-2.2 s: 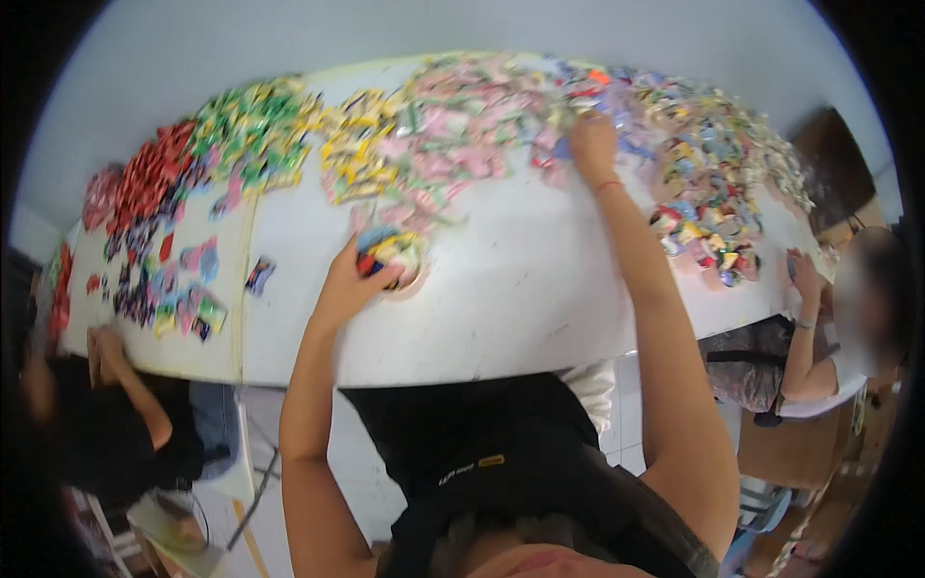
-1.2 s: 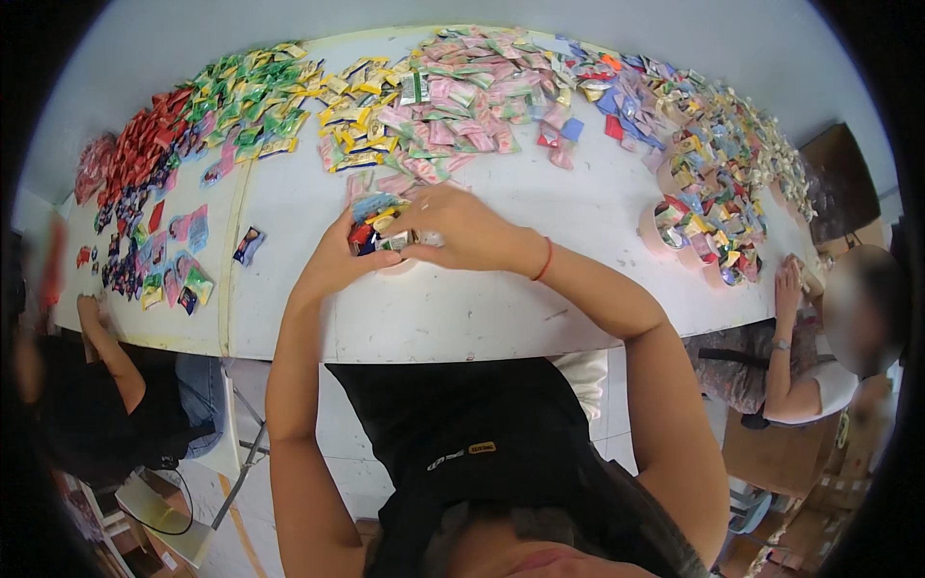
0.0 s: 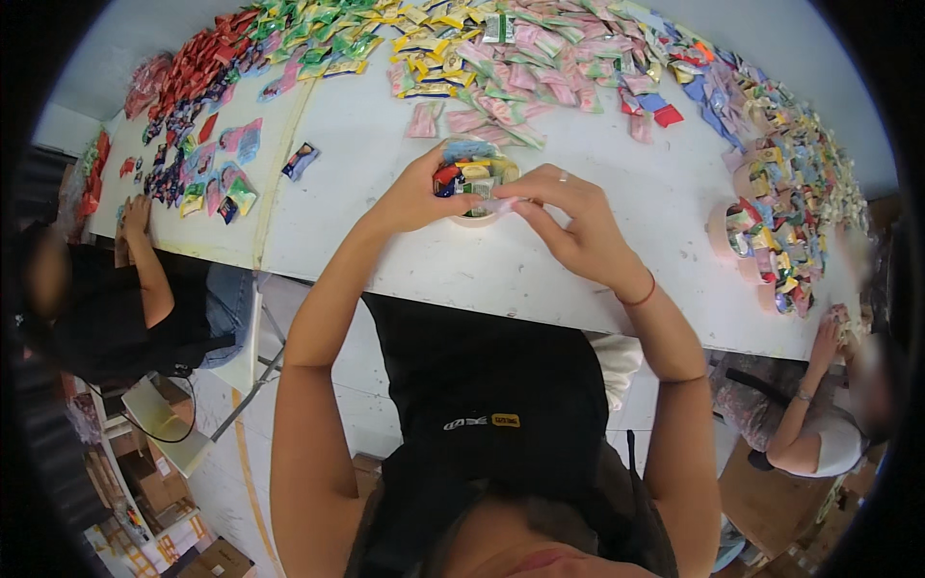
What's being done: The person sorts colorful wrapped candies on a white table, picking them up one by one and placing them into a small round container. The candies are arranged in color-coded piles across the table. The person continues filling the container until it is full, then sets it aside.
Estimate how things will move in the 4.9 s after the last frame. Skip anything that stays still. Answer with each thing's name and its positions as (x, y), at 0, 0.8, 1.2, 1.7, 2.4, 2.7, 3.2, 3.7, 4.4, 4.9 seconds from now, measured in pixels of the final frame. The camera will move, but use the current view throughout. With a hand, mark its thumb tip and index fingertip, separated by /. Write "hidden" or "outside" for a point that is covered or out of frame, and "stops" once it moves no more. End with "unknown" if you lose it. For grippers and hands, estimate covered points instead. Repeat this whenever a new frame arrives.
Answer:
round pink candy container: (474, 185) (469, 187) (512, 219) (649, 280) (774, 298) stops
round pink candy container: hidden hidden hidden hidden (317, 234) (317, 234) (486, 214) (564, 207) (555, 221) (549, 213)
pink and green candy: hidden hidden hidden hidden hidden hidden (536, 135) (611, 140) (559, 236) (548, 222)
left hand: (478, 203)/(476, 154) (470, 204)/(470, 157) (505, 265)/(511, 191) (579, 286)/(592, 234) (533, 301)/(537, 278) (328, 318)/(291, 307) (489, 277)/(417, 221) (572, 249)/(547, 162) (541, 222)/(569, 175) (558, 248)/(560, 174)
right hand: (526, 210)/(505, 196) (498, 200)/(497, 186) (534, 267)/(535, 247) (627, 327)/(643, 308) (756, 312)/(771, 312) (738, 284)/(760, 276) (552, 148)/(545, 127) (619, 159)/(626, 162) (572, 244)/(571, 235) (560, 234)/(562, 208)

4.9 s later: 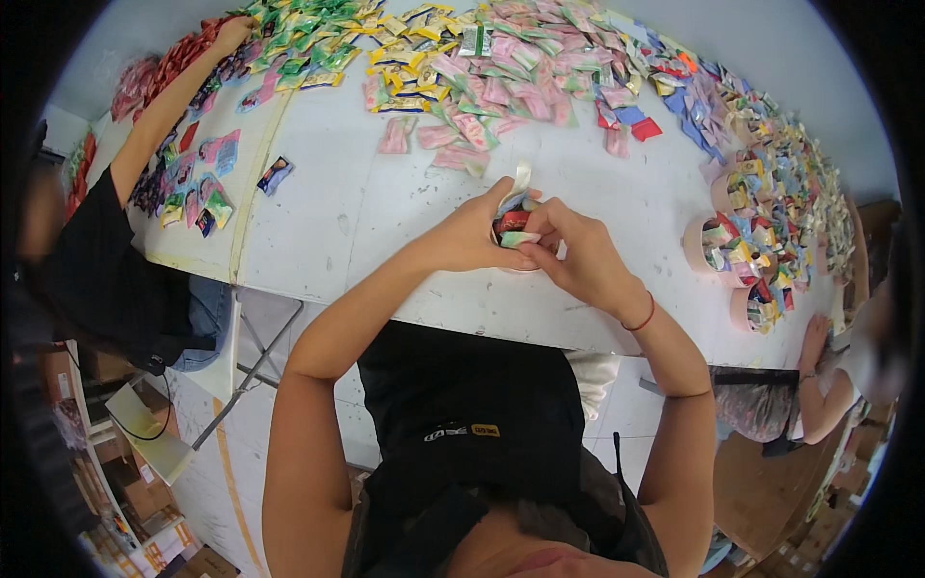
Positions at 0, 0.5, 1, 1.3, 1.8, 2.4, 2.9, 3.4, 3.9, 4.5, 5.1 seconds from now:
round pink candy container: (517, 231) (521, 239) (512, 233) (509, 234) (515, 228) (512, 235) (512, 232) (516, 228) (518, 226) (520, 228) (629, 288)
pink and green candy: (519, 238) (502, 226) (502, 226) (502, 226) (502, 226) (502, 226) (502, 226) (502, 226) (502, 226) (502, 226) hidden
yellow candy: hidden (396, 87) (555, 107) (535, 231) (537, 214) (537, 214) (537, 214) (537, 214) (537, 214) (537, 214) hidden
red candy packet: hidden hidden hidden (604, 117) (610, 123) (571, 229) (529, 239) (529, 239) (529, 239) (529, 239) hidden
silver and green candy: hidden hidden hidden hidden hidden hidden hidden (631, 50) (573, 226) (535, 240) hidden
left hand: (529, 264)/(534, 189) (521, 255)/(525, 187) (517, 245)/(515, 188) (508, 243)/(507, 184) (520, 249)/(519, 195) (509, 241)/(515, 192) (518, 255)/(515, 191) (517, 248)/(520, 192) (515, 242)/(524, 190) (514, 233)/(525, 188) (513, 257)/(528, 206)
right hand: (530, 251)/(533, 225) (410, 117)/(397, 100) (541, 145)/(534, 98) (538, 247)/(526, 221) (595, 136)/(597, 118) (566, 236)/(560, 223) (547, 206)/(551, 193) (632, 68)/(647, 50) (535, 234)/(574, 232) (530, 258)/(529, 229) (613, 326)/(641, 308)

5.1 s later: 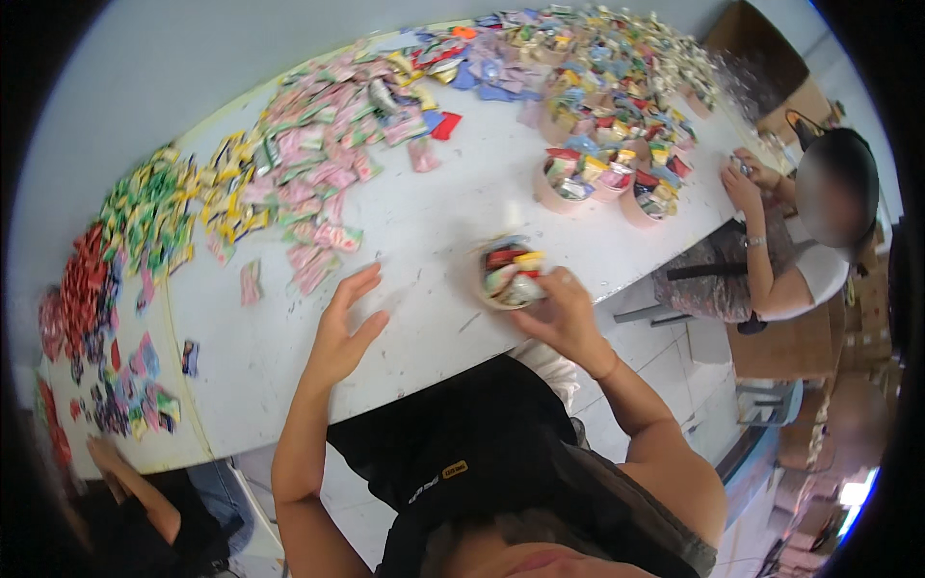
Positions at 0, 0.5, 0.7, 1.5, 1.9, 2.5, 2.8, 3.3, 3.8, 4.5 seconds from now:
round pink candy container: (509, 275) (691, 214) (687, 197) hidden hidden hidden hidden hidden hidden hidden
round pink candy container: hidden hidden hidden hidden hidden (237, 402) (237, 402) (290, 345) (305, 344) (306, 342)
silver and green candy: hidden hidden hidden hidden hidden (448, 85) (391, 111) (322, 345) (313, 359) (286, 351)
pink and green candy: hidden hidden hidden hidden hidden hidden hidden (317, 258) (317, 258) (351, 238)
left hand: (388, 318)/(376, 268) (379, 311)/(385, 286) (374, 310)/(379, 291) (396, 315)/(401, 307) (402, 319)/(406, 313) (336, 400)/(333, 403) (250, 433)/(217, 426) (314, 362)/(242, 317) (306, 332)/(289, 306) (324, 351)/(293, 307)
right hand: (518, 315)/(531, 283) (679, 231)/(693, 232) (687, 224)/(703, 216) (421, 47)/(438, 37) (422, 72)/(431, 60) (448, 81)/(441, 62) (405, 125)/(394, 103) (354, 327)/(326, 326) (338, 347)/(316, 346) (359, 237)/(352, 216)

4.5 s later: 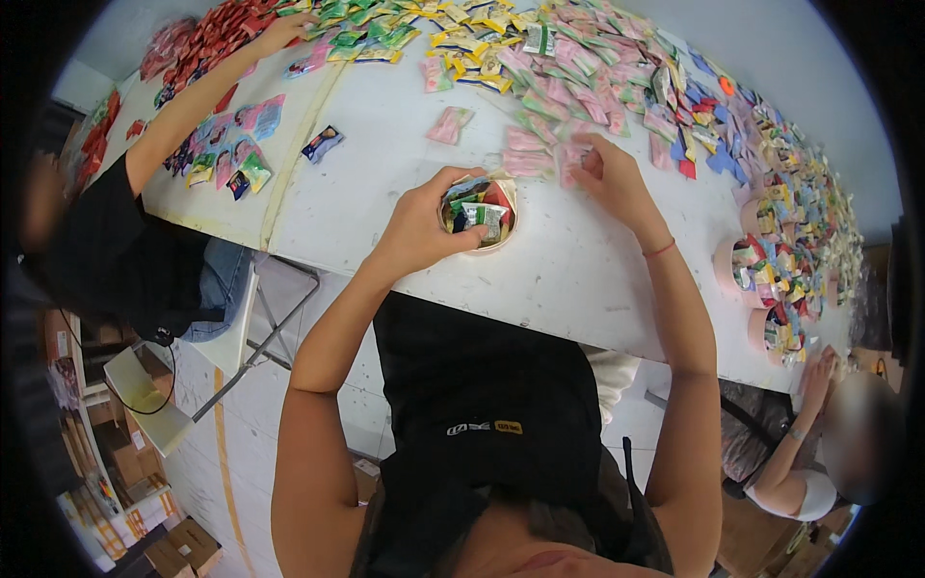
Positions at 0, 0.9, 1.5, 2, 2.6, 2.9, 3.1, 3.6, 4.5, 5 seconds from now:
round pink candy container: (478, 214) (484, 211) (483, 211) (480, 208) (478, 207) (483, 207) (486, 208) (487, 210) (501, 226) (606, 277)
pink and green candy: (574, 163) (505, 215) (505, 215) (505, 215) (505, 215) (505, 215) (505, 215) hidden hidden hidden
yellow candy: hidden hidden (509, 157) (503, 224) (498, 224) (498, 224) (498, 224) (498, 224) (498, 224) hidden
blue candy packet: hidden hidden hidden hidden hidden (723, 150) (716, 151) (515, 235) (520, 247) hidden
left hand: (481, 234)/(481, 175) (501, 243)/(488, 175) (505, 220)/(483, 179) (490, 217)/(481, 177) (489, 234)/(476, 172) (492, 222)/(481, 172) (505, 236)/(485, 173) (491, 232)/(489, 175) (505, 256)/(498, 188) (584, 325)/(579, 234)
right hand: (572, 168)/(578, 147) (513, 138)/(512, 135) (536, 174)/(552, 170) (534, 226)/(523, 215) (558, 193)/(558, 184) (711, 157)/(719, 145) (713, 161)/(716, 149) (542, 246)/(516, 233) (530, 267)/(520, 261) (582, 319)/(645, 259)

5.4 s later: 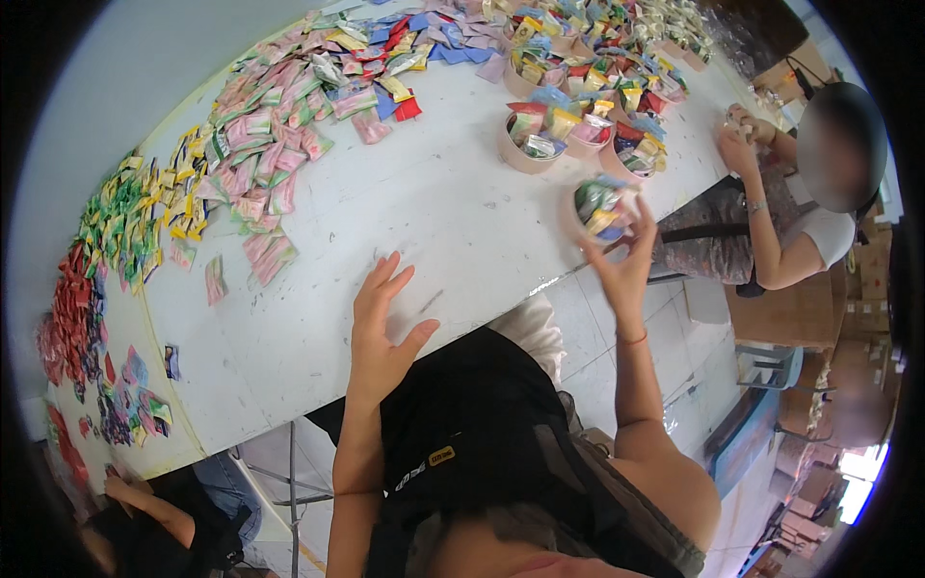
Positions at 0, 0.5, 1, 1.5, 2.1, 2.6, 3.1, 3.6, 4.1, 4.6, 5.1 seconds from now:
round pink candy container: (601, 211) (644, 146) (633, 150) stops
round pink candy container: hidden hidden hidden (247, 435) (268, 327) (296, 320) (302, 310) (305, 301) (299, 307) (297, 304) (291, 311)
red candy packet: (408, 108) (408, 108) (408, 108) (420, 118) (413, 127) (308, 317) (310, 299) (309, 289) hidden hidden hidden
pink and green candy: hidden hidden (286, 191) (286, 191) (286, 191) (286, 191) (286, 191) (302, 276) (305, 320) (314, 302) hidden
silver and green candy: hidden hidden hidden hidden hidden hidden hidden hidden hidden (324, 68) (276, 315)
left hand: (430, 321)/(410, 273) (292, 416)/(281, 406) (233, 454)/(212, 458) (233, 463)/(216, 462) (270, 356)/(210, 321) (296, 316)/(276, 294) (308, 319)/(282, 288) (305, 305)/(280, 287) (307, 318)/(282, 284) (304, 310)/(282, 287) (302, 306)/(285, 288)
right hand: (581, 243)/(636, 199) (626, 161)/(668, 148) (508, 154)/(501, 125) (413, 135)/(411, 105) (411, 130)/(397, 114) (314, 325)/(302, 321) (317, 305)/(306, 287) (317, 272)/(318, 255) (309, 304)/(316, 296) (329, 82)/(341, 53) (302, 307)/(296, 282)

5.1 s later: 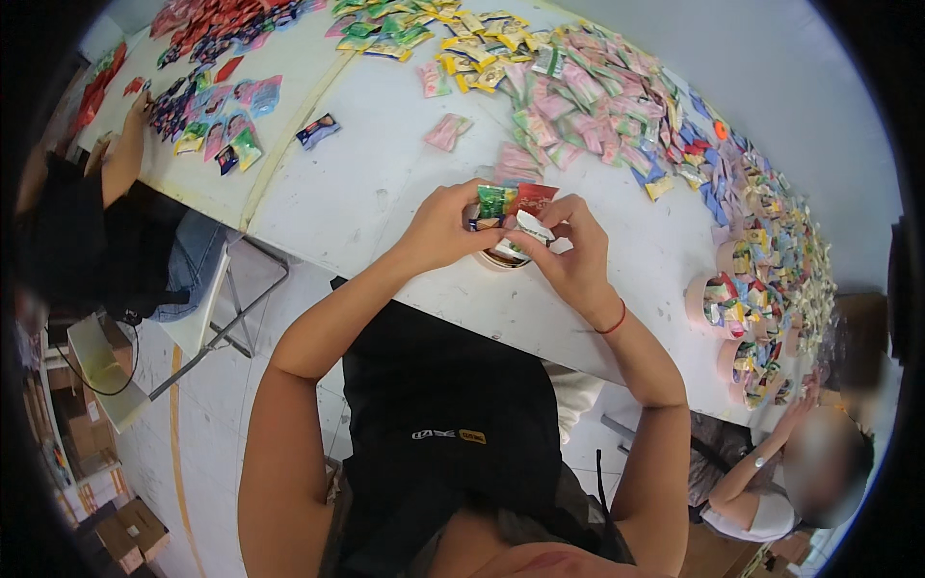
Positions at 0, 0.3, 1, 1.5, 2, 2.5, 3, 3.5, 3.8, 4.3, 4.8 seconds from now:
round pink candy container: (507, 231) (506, 231) (505, 226) (504, 226) (617, 311) (733, 365) (754, 350) stops
silver and green candy: (538, 231) (521, 237) (502, 234) (502, 234) hidden hidden hidden hidden hidden hidden hidden
yellow candy: hidden hidden (549, 86) (527, 235) hidden hidden hidden hidden hidden hidden hidden
left hand: (507, 234)/(502, 206) (502, 248)/(507, 203) (508, 253)/(503, 195) (491, 250)/(496, 197) (559, 331)/(567, 251) (561, 318)/(575, 280) (551, 311)/(566, 286) (367, 282)/(363, 273) (454, 567)/(475, 577) (476, 553)/(511, 564) (459, 510)/(504, 508)
right hand: (517, 237)/(539, 220) (528, 248)/(530, 227) (533, 93)/(527, 80) (523, 250)/(520, 229) (546, 340)/(627, 280) (695, 368)/(739, 390) (721, 358)/(748, 354) (609, 279)/(616, 253) (513, 191)/(514, 169) (519, 191)/(526, 182) (508, 187)/(508, 170)

